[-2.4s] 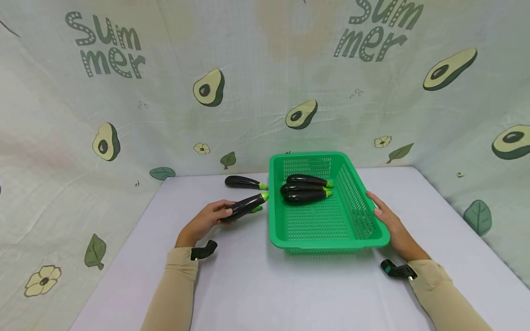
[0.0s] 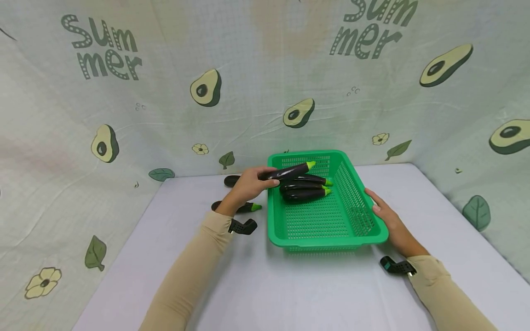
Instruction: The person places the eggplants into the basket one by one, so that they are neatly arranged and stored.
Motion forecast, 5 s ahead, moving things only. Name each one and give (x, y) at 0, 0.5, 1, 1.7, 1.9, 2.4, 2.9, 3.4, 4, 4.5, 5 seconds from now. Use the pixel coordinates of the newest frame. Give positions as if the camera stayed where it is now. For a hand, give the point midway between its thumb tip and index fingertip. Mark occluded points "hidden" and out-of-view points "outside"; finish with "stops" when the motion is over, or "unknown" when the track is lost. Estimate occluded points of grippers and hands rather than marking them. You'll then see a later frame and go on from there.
dark purple eggplant: (287, 173) (299, 172) (313, 176) (315, 189) (314, 189) (314, 195) (312, 198) (312, 200) (312, 201) stops
left hand: (280, 177) (292, 176) (304, 181) (309, 190) (309, 191) (310, 197) (309, 200) stops

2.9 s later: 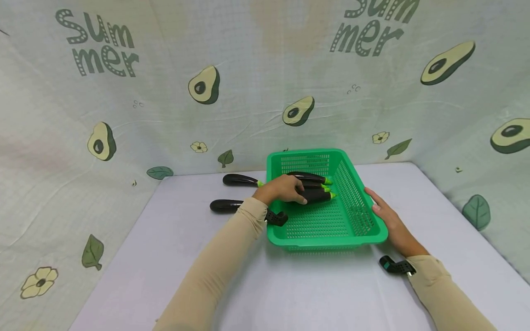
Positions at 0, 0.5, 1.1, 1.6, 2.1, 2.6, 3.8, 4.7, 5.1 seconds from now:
left hand: (308, 199) (309, 201) (309, 201) (308, 201) (307, 200) (304, 187) (251, 192) (223, 191) (222, 195)

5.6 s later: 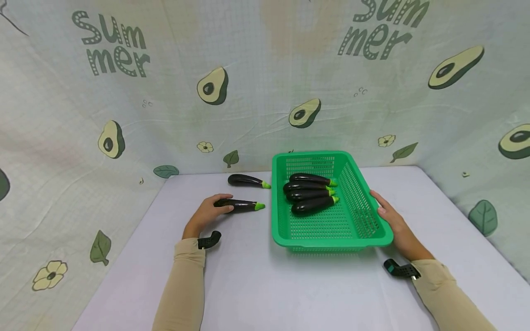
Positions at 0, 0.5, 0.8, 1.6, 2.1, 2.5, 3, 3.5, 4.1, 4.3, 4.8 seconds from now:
dark purple eggplant: (239, 206) (239, 205) (239, 203) (237, 194) (241, 194) (242, 194) (243, 193) (244, 189) (246, 187) (247, 186) (252, 185)
left hand: (232, 203) (233, 205) (232, 203) (231, 196) (235, 195) (233, 192) (236, 192) (236, 190) (237, 187) (237, 183) (243, 186)

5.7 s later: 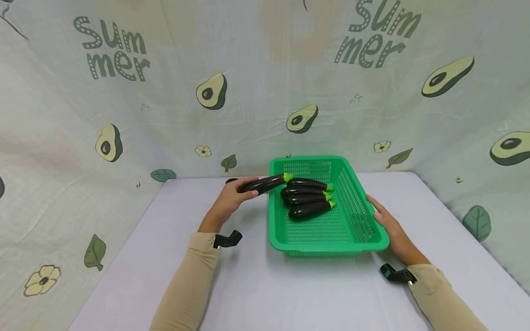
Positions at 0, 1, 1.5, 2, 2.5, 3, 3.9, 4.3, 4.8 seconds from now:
dark purple eggplant: (264, 185) (291, 188) (306, 189) (315, 194) (321, 199) (325, 200) (331, 203) (332, 207) (325, 210)
left hand: (259, 186) (282, 188) (298, 190) (307, 192) (313, 201) (318, 203) (324, 205) (325, 208) (321, 210)

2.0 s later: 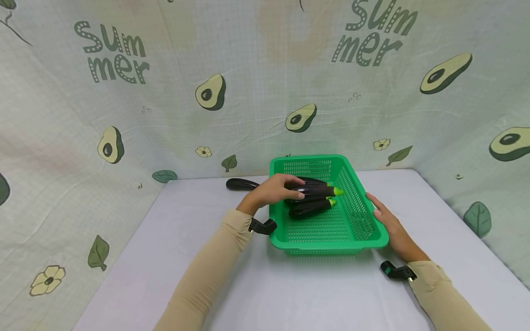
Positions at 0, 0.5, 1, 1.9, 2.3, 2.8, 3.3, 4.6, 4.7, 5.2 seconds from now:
dark purple eggplant: (314, 192) (321, 197) (325, 199) (330, 201) (331, 206) (324, 209) (318, 213) (317, 217) stops
left hand: (307, 191) (312, 199) (318, 202) (323, 204) (324, 206) (320, 209) (317, 212) (314, 218) (314, 219) (318, 207)

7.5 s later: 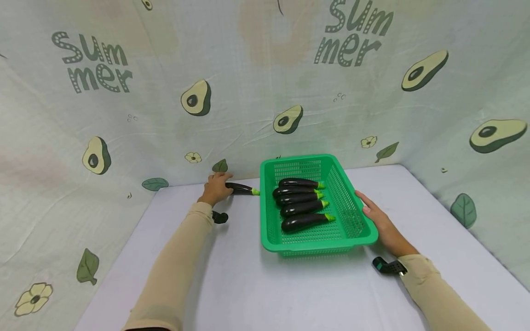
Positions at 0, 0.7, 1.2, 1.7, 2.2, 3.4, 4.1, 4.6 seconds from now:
dark purple eggplant: (238, 189) (239, 189) (237, 187) (230, 179) (231, 181) (237, 181) (244, 174) (253, 173)
left hand: (231, 183) (230, 188) (227, 188) (222, 183) (223, 186) (230, 185) (237, 178) (247, 177)

